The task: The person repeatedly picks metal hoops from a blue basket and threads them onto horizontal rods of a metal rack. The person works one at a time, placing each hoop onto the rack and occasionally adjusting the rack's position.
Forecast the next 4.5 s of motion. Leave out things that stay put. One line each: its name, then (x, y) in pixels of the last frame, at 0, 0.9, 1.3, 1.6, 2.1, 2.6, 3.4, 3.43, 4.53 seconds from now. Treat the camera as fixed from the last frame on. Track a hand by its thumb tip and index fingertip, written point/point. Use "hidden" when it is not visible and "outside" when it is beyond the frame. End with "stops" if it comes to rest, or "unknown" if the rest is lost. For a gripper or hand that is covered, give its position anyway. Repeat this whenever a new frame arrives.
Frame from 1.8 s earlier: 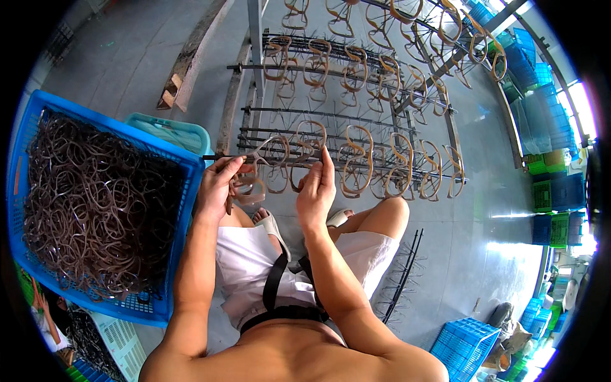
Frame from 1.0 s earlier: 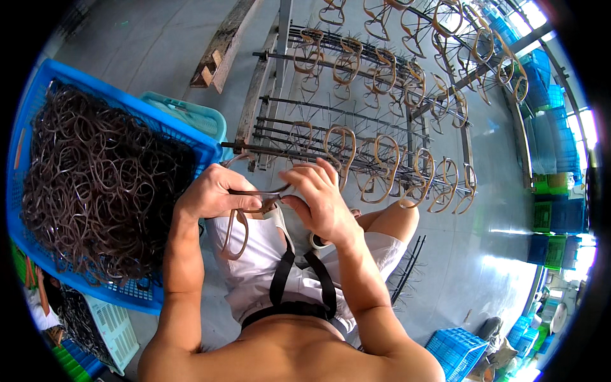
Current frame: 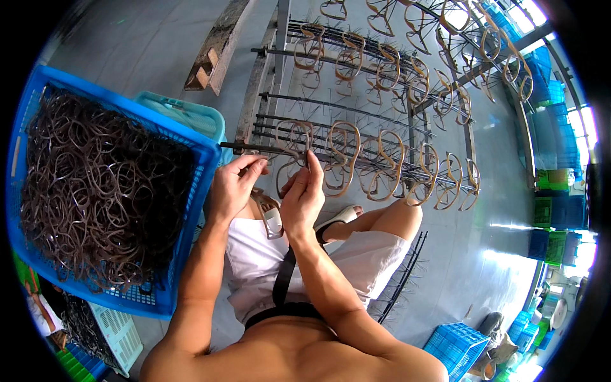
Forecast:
brown eyeglass-shaped hoop: (294, 156) (294, 148) (287, 143) (288, 143) (291, 145) (292, 144) (287, 142) (287, 142) (263, 143)
brown eyeglass-shaped hoop: (268, 216) (262, 214) (257, 218) (262, 221) (260, 221) (258, 219) (265, 196) (265, 196) (239, 224)
left hand: (263, 163)/(263, 158) (265, 161)/(268, 155) (264, 159)/(279, 153) (258, 160)/(278, 160) (260, 159)/(279, 157) (266, 163)/(278, 158) (270, 141)/(277, 138) (270, 141)/(277, 138) (231, 190)/(224, 172)
right hand: (301, 171)/(310, 153) (302, 163)/(308, 148) (292, 164)/(299, 146) (292, 163)/(299, 143) (294, 163)/(303, 145) (293, 162)/(303, 144) (290, 163)/(301, 143) (290, 163)/(300, 143) (462, 212)/(473, 201)

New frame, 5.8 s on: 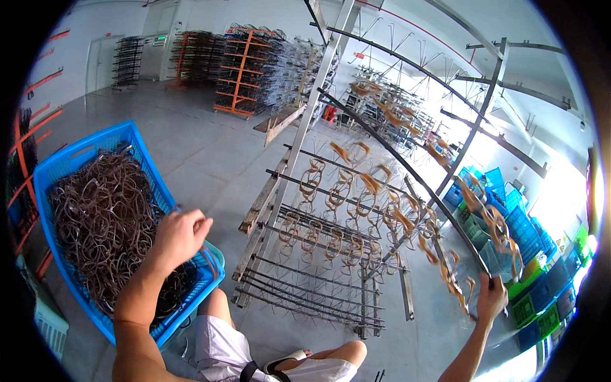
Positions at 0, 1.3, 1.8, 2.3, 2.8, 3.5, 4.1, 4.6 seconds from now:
brown eyeglass-shaped hoop: (390, 109) (358, 103) (366, 107) (366, 107) (366, 107) (366, 107) hidden hidden
brown eyeglass-shaped hoop: (366, 92) (328, 91) (329, 93) (329, 93) (329, 93) (329, 93) hidden hidden
brown eyeglass-shaped hoop: hidden hidden hidden hidden (284, 318) (245, 300) (277, 329) (310, 355)
black pronged rod loaded with hoops: (420, 180) (390, 148) (379, 147) stops
black pronged rod: (420, 69) (420, 69) (405, 59) (485, 44) (431, 187) (328, 314) (322, 317) (314, 314)
left hand: (208, 223)/(199, 226) (267, 274)/(263, 268) (275, 287)/(273, 282) (267, 315)/(266, 310) (293, 288)/(287, 261) (237, 289)/(245, 286) (239, 324)/(240, 322) (297, 352)/(306, 343)
right hand: (485, 276)/(489, 285) (463, 180)/(466, 176) (475, 112)/(482, 118) (548, 96)/(557, 100) unknown

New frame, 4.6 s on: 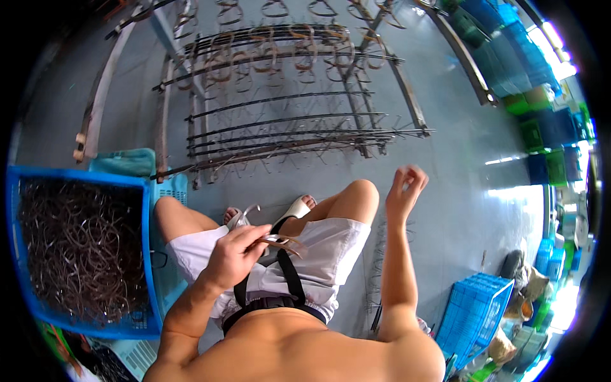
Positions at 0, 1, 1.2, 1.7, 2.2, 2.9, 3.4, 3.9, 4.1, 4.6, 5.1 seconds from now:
brown eyeglass-shaped hoop: (283, 244) (314, 203) (320, 216) (308, 211) (413, 185) (405, 124) (401, 123) (389, 126) stops
brown eyeglass-shaped hoop: (244, 220) (291, 222) (294, 233) (304, 223) (313, 213) (277, 149) (276, 145) stops
left hand: (264, 244)/(269, 228) (294, 244)/(295, 234) (307, 258)/(312, 244) (319, 279)/(332, 270) (322, 236)/(326, 221) (309, 152)/(305, 146) (306, 148)/(304, 145) (310, 146)/(306, 144) (309, 145)/(305, 143) stops
right hand: (394, 173)/(401, 165) (330, 232)/(328, 213) (335, 234)/(330, 227) (328, 222)/(322, 222) (417, 193)/(408, 191) (424, 132)/(415, 128) (420, 131)/(410, 127) (406, 129)/(400, 126) stops

